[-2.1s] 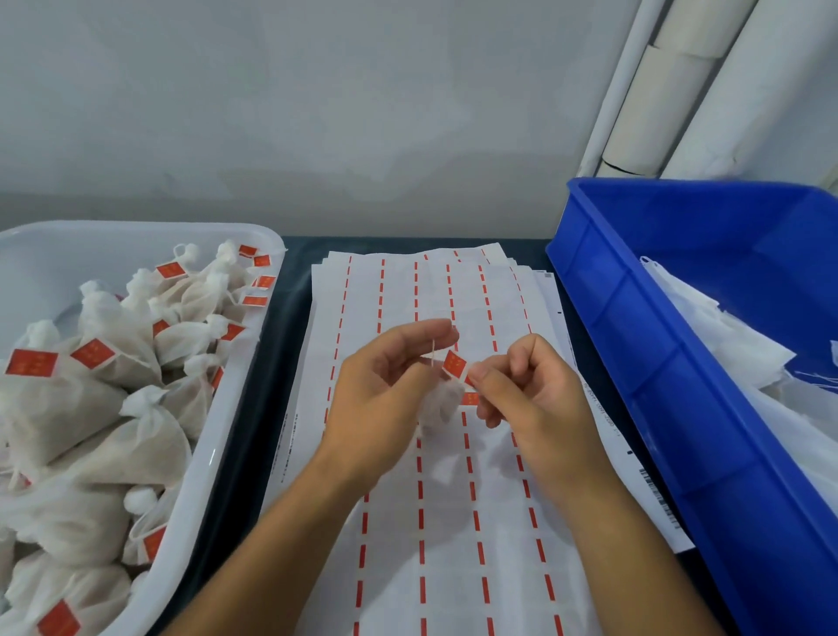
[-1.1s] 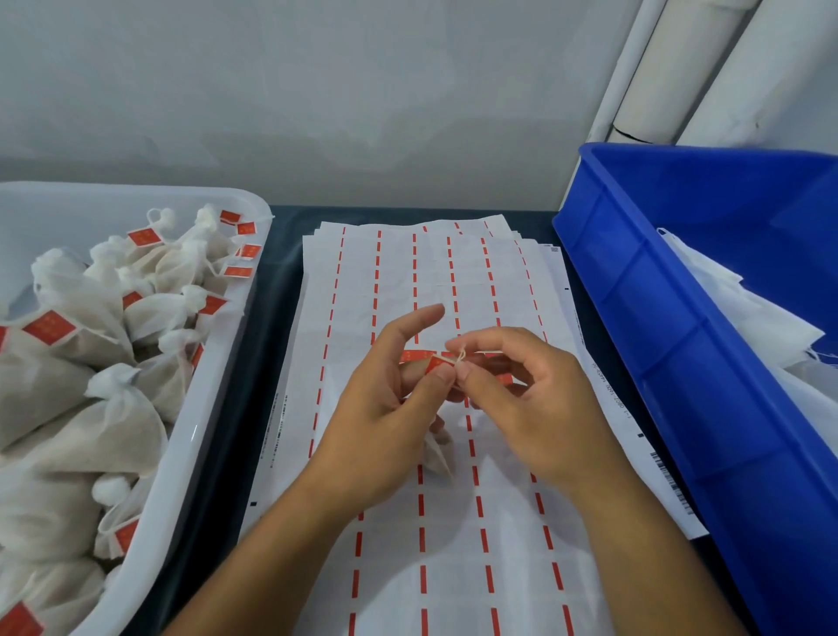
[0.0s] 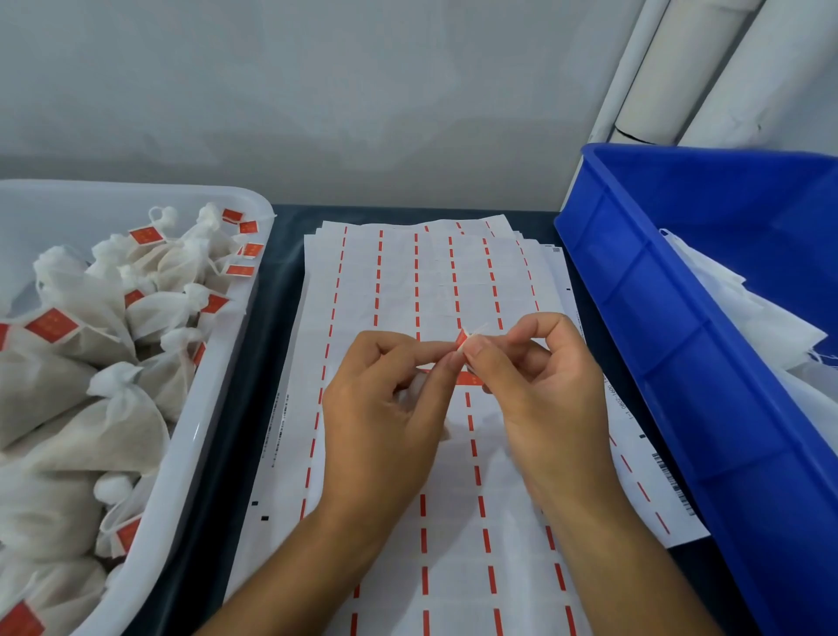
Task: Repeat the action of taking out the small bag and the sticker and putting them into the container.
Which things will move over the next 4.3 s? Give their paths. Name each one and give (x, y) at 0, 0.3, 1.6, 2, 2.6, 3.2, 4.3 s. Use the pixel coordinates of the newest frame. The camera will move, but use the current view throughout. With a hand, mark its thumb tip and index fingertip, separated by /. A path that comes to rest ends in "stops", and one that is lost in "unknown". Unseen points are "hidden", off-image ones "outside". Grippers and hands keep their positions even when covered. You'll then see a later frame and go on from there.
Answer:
small white drawstring bag: (416, 393) (415, 394) outside outside hidden hidden hidden
right hand: (472, 337)/(500, 333) (470, 338)/(478, 305) outside outside (391, 87)/(390, 67) (719, 255)/(743, 257) (772, 188)/(764, 184)

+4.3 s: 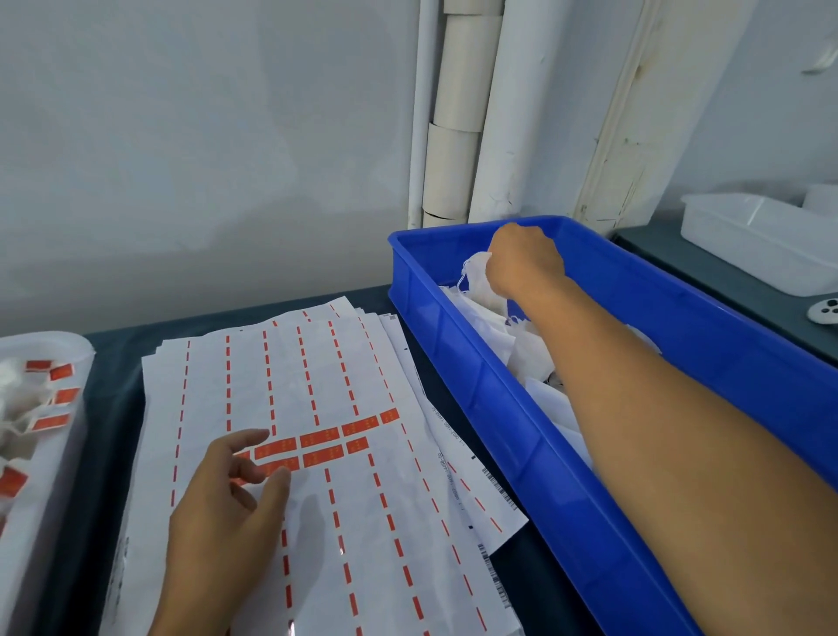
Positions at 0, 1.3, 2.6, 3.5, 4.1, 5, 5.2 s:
small white drawstring bag: (482, 282) (263, 470) (302, 462) (213, 439) (246, 460) (270, 497) (263, 505)
left hand: (294, 464)/(262, 432) (272, 446)/(272, 444) (265, 443)/(315, 466) (212, 442)/(253, 430) (284, 469)/(279, 507) (241, 462)/(265, 503) (228, 462)/(253, 502)
right hand: (504, 255)/(500, 253) (265, 423)/(262, 415) (297, 392)/(289, 404) (266, 438)/(262, 450) (257, 443)/(254, 450) (258, 475)/(246, 466) (253, 486)/(237, 472)

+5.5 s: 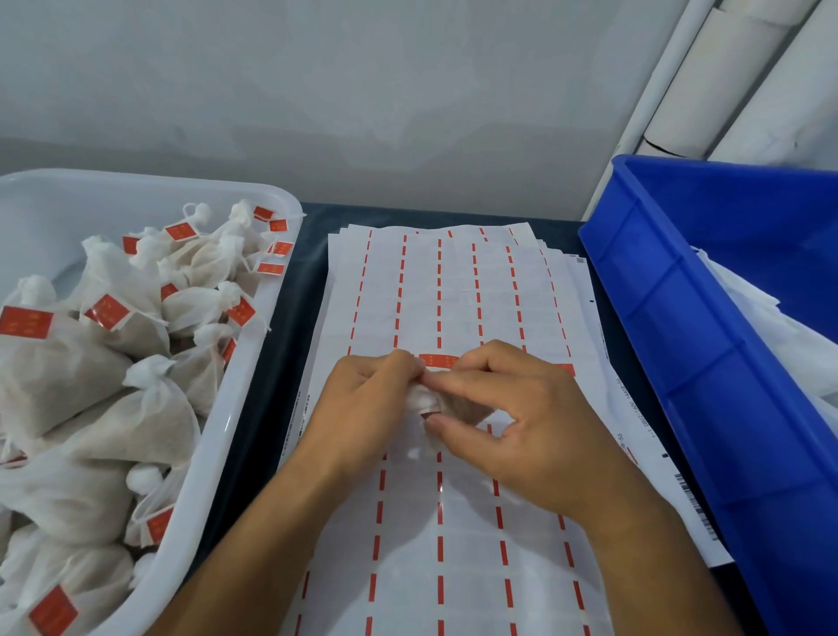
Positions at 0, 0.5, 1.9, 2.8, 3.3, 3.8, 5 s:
small white drawstring bag: (445, 407) (467, 395) (481, 397) (489, 400) (472, 406) (471, 393) (511, 338)
left hand: (411, 358)/(426, 412) (449, 357)/(471, 371) (461, 363)/(455, 362) (459, 373)/(456, 352) (434, 358)/(437, 388) (388, 342)/(398, 361) (388, 377)/(347, 324)
right hand: (430, 416)/(419, 370) (462, 363)/(447, 350) (466, 358)/(443, 361) (472, 350)/(456, 356) (450, 360)/(449, 374) (416, 395)/(428, 356) (506, 321)/(517, 322)

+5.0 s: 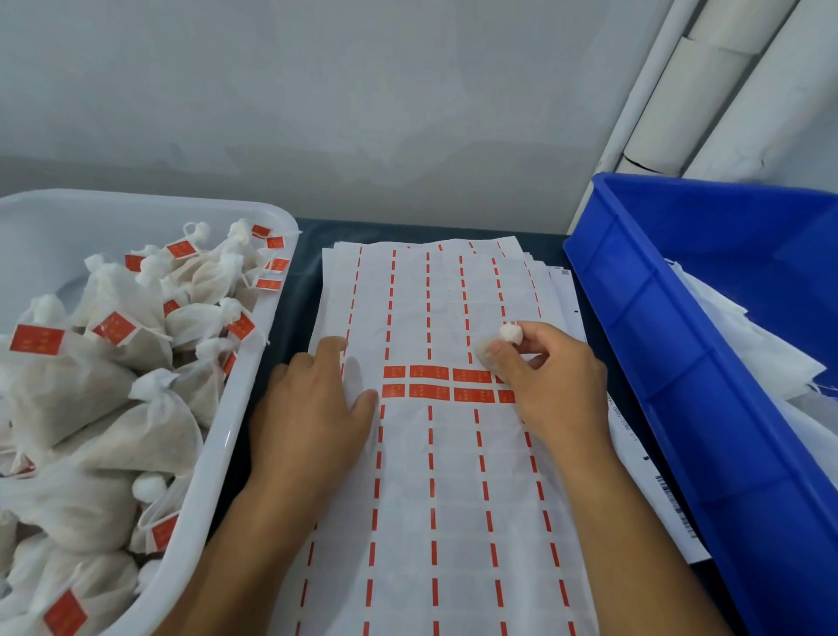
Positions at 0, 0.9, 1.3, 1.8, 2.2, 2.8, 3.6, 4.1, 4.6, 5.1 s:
small white drawstring bag: (498, 348) (521, 346) (525, 361) (525, 361) (525, 361) (525, 361) (537, 357) (543, 355) (507, 373) (433, 416)
red sticker: (394, 389) (394, 389) (394, 389) (410, 386) (408, 385) (413, 391) (559, 343) (661, 310) (630, 307) (560, 309)
left hand: (383, 387)/(343, 336) (371, 378)/(321, 324) (366, 365)/(360, 352) (395, 387)/(375, 373) (392, 376)/(375, 359) (410, 391)/(379, 346) (387, 413)/(339, 320) (562, 364)/(539, 307) (511, 349)/(508, 319) (444, 381)/(452, 373)
right hand: (494, 331)/(505, 332) (492, 336)/(519, 299) (396, 400)/(405, 361) (403, 395)/(406, 365) (404, 392)/(405, 368) (414, 385)/(411, 387) (498, 332)/(482, 338) (647, 321)/(660, 317) (619, 324)/(635, 318) (557, 324)/(566, 316)

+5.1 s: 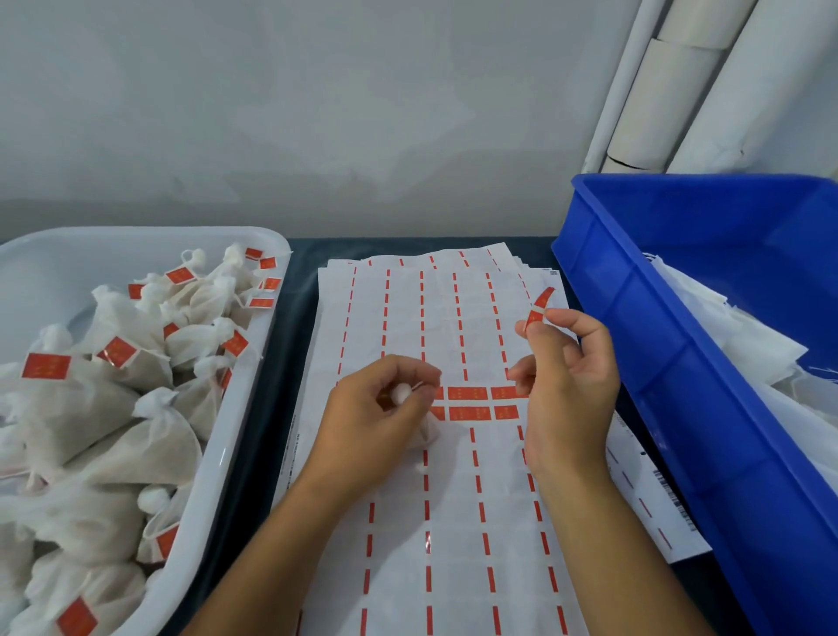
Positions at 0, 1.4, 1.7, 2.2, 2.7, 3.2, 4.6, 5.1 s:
small white drawstring bag: (416, 417) (410, 440) (409, 441) (408, 409) (392, 402) (392, 404) (228, 326) (97, 219)
red sticker: (538, 308) (417, 379) (413, 378) (439, 357) (437, 354) hidden hidden hidden
left hand: (432, 385)/(439, 376) (424, 379)/(422, 333) (423, 379)/(419, 336) (435, 387)/(429, 348) (432, 365)/(424, 350) (423, 367)/(426, 368) (413, 378)/(388, 355) unknown
right hand: (537, 323)/(545, 314) (434, 373)/(437, 360) (427, 372)/(434, 369) (455, 349)/(461, 345) (452, 345)/(464, 334) (446, 348)/(460, 329) (247, 218)/(245, 235) (91, 182)/(86, 198)

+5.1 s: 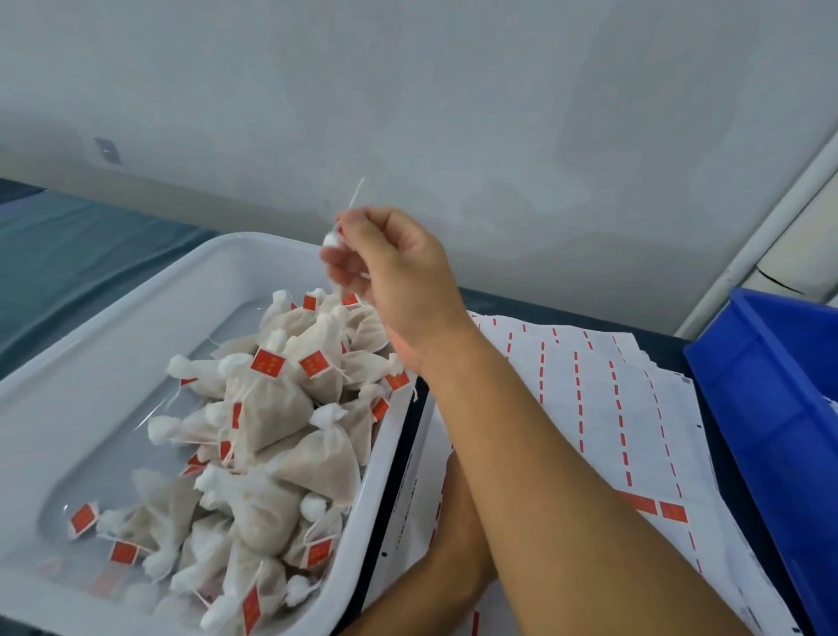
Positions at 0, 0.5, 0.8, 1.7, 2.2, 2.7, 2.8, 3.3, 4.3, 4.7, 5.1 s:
small white drawstring bag: (343, 256) (349, 301) stops
small white drawstring bag: hidden hidden hidden hidden outside (556, 464) (546, 471) (536, 468) (568, 497) (577, 493) (622, 536)
right hand: (345, 225)/(338, 237) (531, 223)/(526, 230) (794, 272)/(775, 263) outside outside (556, 420)/(547, 425) (557, 427)/(544, 429) (583, 448)/(577, 486) (668, 431)/(657, 444) (676, 428)/(654, 444) (657, 440)/(632, 462)

